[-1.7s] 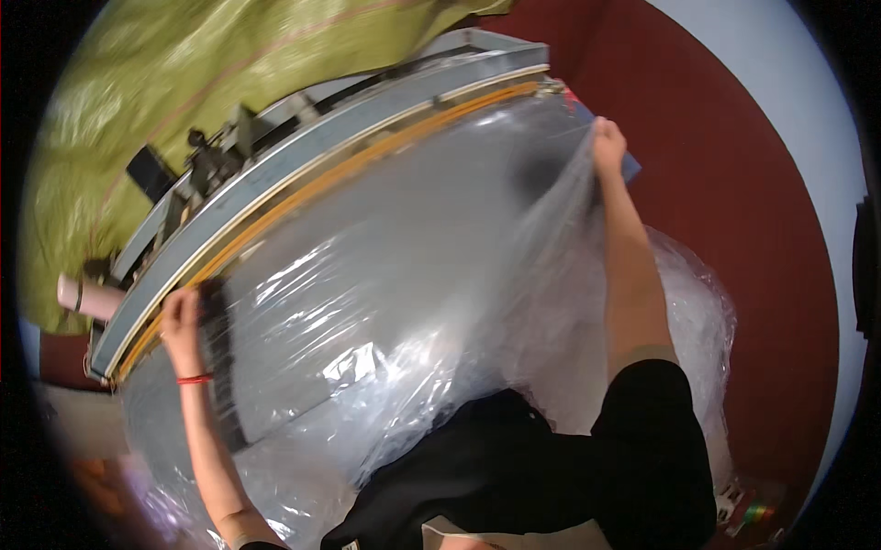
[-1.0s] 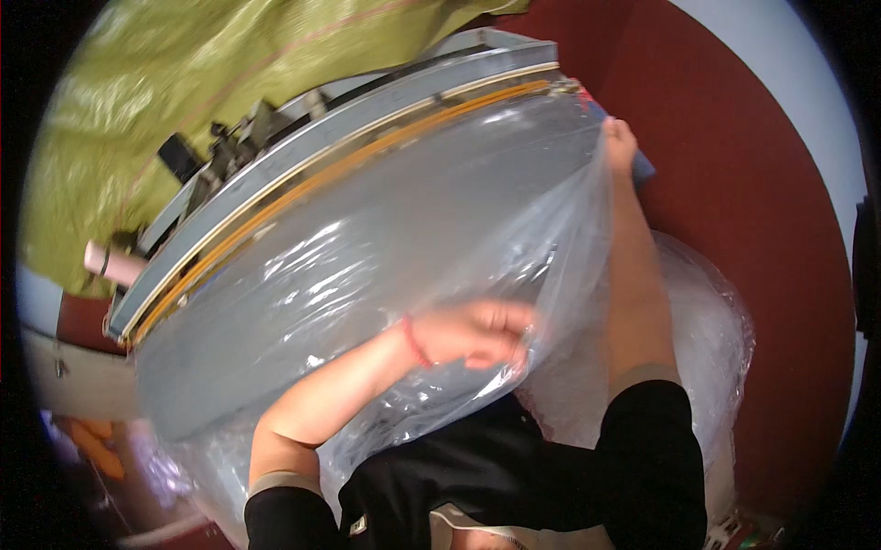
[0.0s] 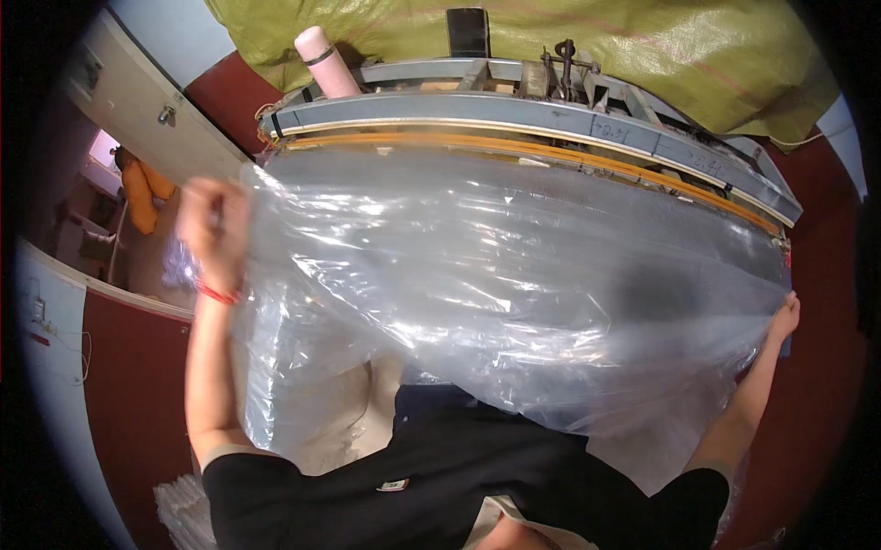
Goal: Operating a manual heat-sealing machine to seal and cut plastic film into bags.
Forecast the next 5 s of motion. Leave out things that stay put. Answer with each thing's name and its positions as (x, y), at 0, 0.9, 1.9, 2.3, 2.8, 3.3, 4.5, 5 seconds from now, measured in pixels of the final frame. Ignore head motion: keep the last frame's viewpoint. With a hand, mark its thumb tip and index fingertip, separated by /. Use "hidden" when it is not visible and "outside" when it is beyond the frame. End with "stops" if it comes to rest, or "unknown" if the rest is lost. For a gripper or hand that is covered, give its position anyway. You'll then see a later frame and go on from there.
large clear plastic film sheet: (482, 289) (484, 286) (553, 275) (561, 259) (545, 260) (457, 266) (492, 299) (498, 299)
left hand: (248, 202)/(242, 189) (372, 174)/(362, 171) (326, 148)/(329, 157) (319, 137)/(318, 147) (313, 145)/(317, 147) (262, 187)/(258, 185) (321, 210)/(314, 199) (365, 206)/(356, 176)
right hand: (792, 292)/(787, 295) (797, 300)/(793, 300) (795, 266)/(793, 267) (769, 220)/(766, 226) (780, 232)/(779, 234) (559, 187)/(567, 182) (746, 292)/(750, 301) (745, 293)/(750, 302)

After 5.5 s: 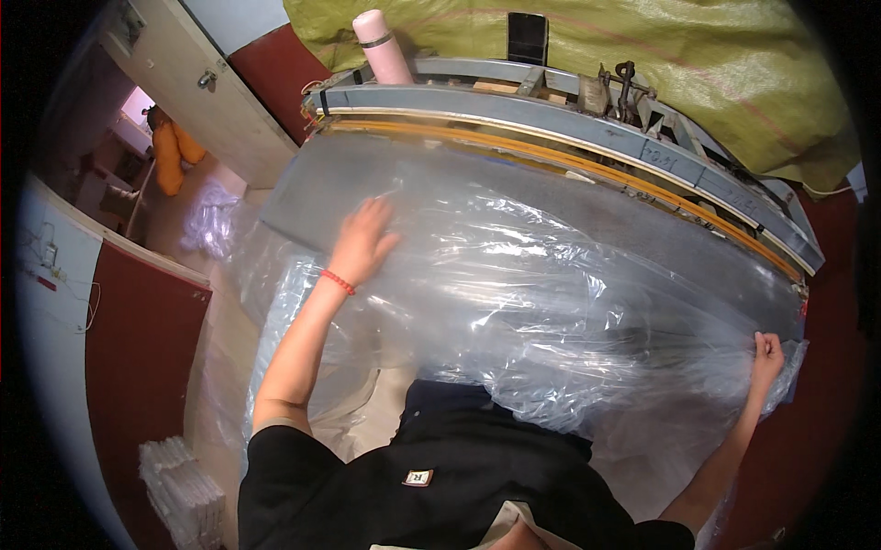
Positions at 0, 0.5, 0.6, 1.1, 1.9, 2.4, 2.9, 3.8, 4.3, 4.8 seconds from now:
large clear plastic film sheet: (523, 302) (522, 298) (523, 298) (562, 288) (560, 280) (558, 324) (535, 352) (487, 266) (490, 263) (494, 272)
left hand: (401, 233)/(392, 205) (401, 173)/(379, 175) (397, 162)/(376, 159) (391, 138)/(391, 143) (367, 129)/(378, 138) (461, 183)/(464, 187) (523, 253)/(532, 247) (310, 167)/(284, 158) (321, 160)/(306, 152) (284, 281)/(284, 278)
right hand: (761, 335)/(763, 343) (762, 334)/(764, 344) (763, 334)/(764, 344) (775, 291)/(774, 292) (777, 257)/(778, 258) (730, 429)/(731, 428) (627, 232)/(625, 199) (801, 341)/(801, 345) (797, 344)/(801, 351) (809, 330)/(813, 337)

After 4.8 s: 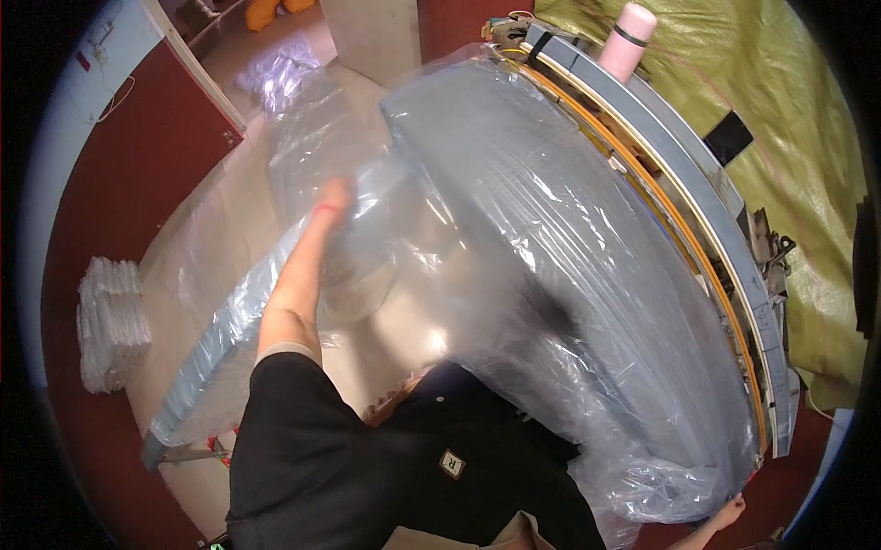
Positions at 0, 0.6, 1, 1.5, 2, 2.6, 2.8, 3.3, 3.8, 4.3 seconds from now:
large clear plastic film sheet: (537, 282) (536, 277) (535, 277) (530, 275) (472, 271) (398, 286) (415, 326) (522, 295) (572, 307) (641, 412)
left hand: (348, 178)/(350, 174) (332, 205)/(333, 202) (268, 245)/(268, 242) (318, 215)/(320, 196) (168, 325)/(168, 323) (621, 273)/(622, 259) (616, 294)/(637, 242) (272, 87)/(281, 82) (253, 307)/(266, 287) (694, 338)/(713, 307)
right hand: (743, 491)/(741, 498) (767, 425)/(771, 426) (764, 433)/(765, 435) (769, 402)/(770, 402) (767, 414)/(768, 417) (546, 346)/(579, 258) (513, 378)/(510, 353) (785, 310)/(805, 268) (730, 379)/(731, 356) (653, 476)/(660, 462)

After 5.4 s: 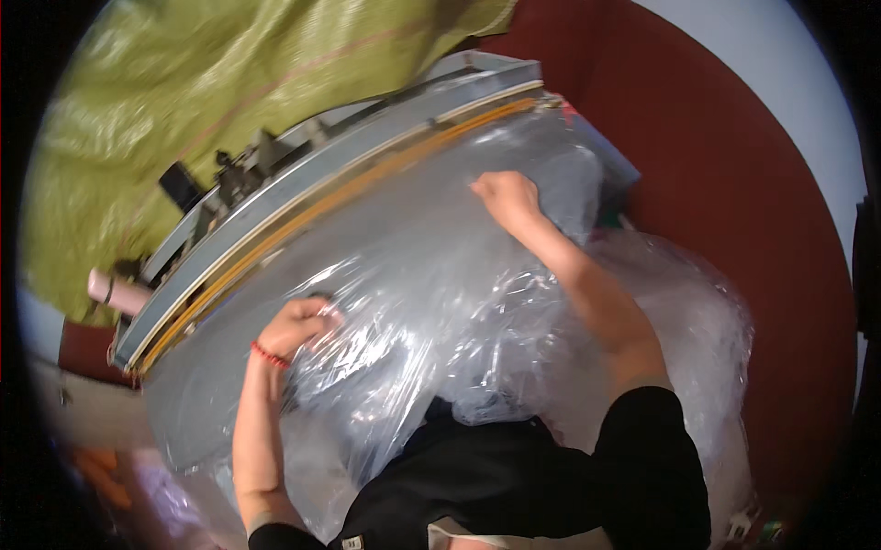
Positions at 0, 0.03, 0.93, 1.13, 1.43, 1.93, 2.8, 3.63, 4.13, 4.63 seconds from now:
large clear plastic film sheet: (434, 302) (431, 305) (350, 368) (345, 368) (344, 365) (352, 346) (343, 326) (311, 386) (319, 370) (361, 369)
left hand: (338, 323)/(344, 321) (335, 325)/(341, 325) (197, 417)/(201, 420) (193, 372)/(194, 373) (208, 349)/(202, 350) (166, 350)/(170, 348) (158, 354)/(156, 356) (194, 403)/(194, 399) (181, 378)/(169, 373) (250, 376)/(219, 348)
right hand: (478, 188)/(482, 191) (492, 185)/(496, 186) (584, 142)/(591, 138) (598, 136)/(604, 137) (639, 137)/(637, 136) (605, 119)/(602, 123) (522, 107)/(526, 106) (413, 211)/(421, 212) (541, 177)/(549, 183) (630, 201)/(638, 210)

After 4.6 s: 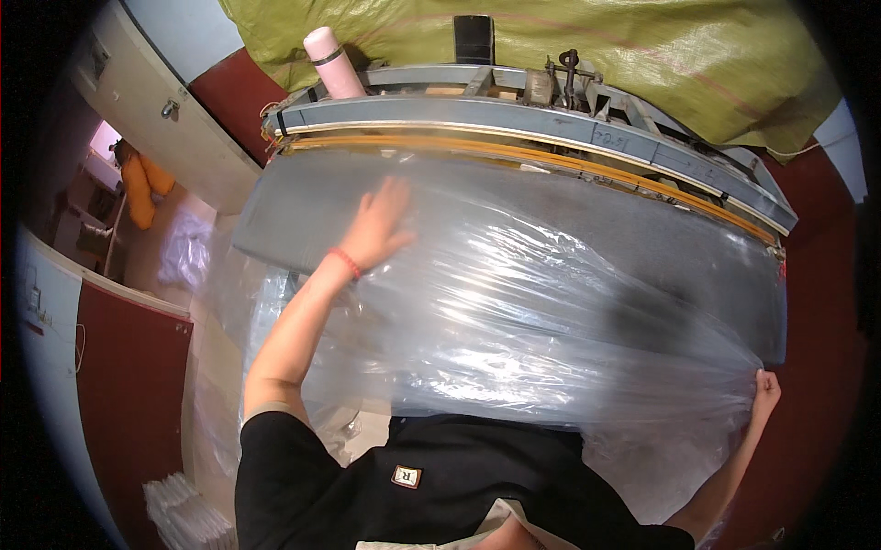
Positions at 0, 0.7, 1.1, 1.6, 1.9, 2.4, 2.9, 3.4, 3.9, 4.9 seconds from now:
large clear plastic film sheet: (516, 316) (523, 329) (527, 320) (540, 297) (541, 279) (543, 277) (553, 314) (561, 323) (544, 310) (653, 366)
left hand: (417, 239)/(407, 191) (434, 201)/(431, 185) (435, 175)/(427, 168) (359, 150)/(361, 154) (335, 141)/(335, 149) (331, 135)/(330, 141) (288, 225)/(283, 220) (411, 348)/(411, 347) (261, 219)/(256, 201) (743, 178)/(743, 153)
right hand: (762, 372)/(760, 383) (755, 404)/(753, 415) (768, 394)/(762, 401) (776, 286)/(772, 288) (748, 223)/(747, 227) (759, 225)/(759, 228) (776, 361)/(785, 381) (795, 288)/(789, 281) (756, 191)/(714, 195) unknown

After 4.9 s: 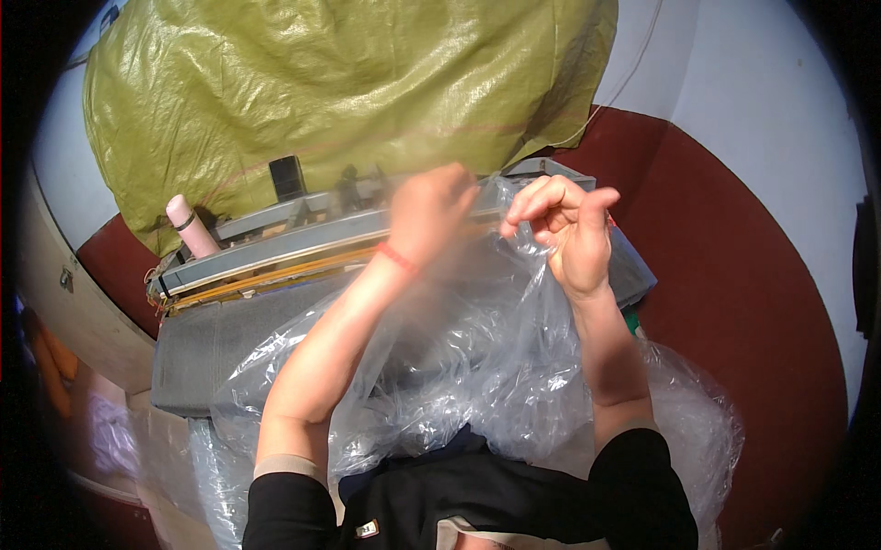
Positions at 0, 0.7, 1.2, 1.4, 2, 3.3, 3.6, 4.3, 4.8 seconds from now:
large clear plastic film sheet: (461, 344) (413, 355) (451, 395) (428, 436) (352, 381) (468, 366) (463, 374) (423, 393) (351, 391)
left hand: (473, 191)/(465, 176) (416, 218)/(405, 220) (321, 476)/(330, 476) (266, 502)/(275, 492) (182, 351)/(166, 336) (591, 437)/(592, 411) (577, 427)/(583, 402) (253, 420)/(276, 412) (108, 358)/(107, 355)
right hand: (614, 179)/(542, 212) (444, 205)/(439, 199) (677, 268)/(675, 264) (746, 312)/(747, 315) (633, 247)/(640, 249) (619, 248)/(622, 253) (618, 246)/(622, 250) (622, 246)/(628, 249) (628, 244)/(634, 248)

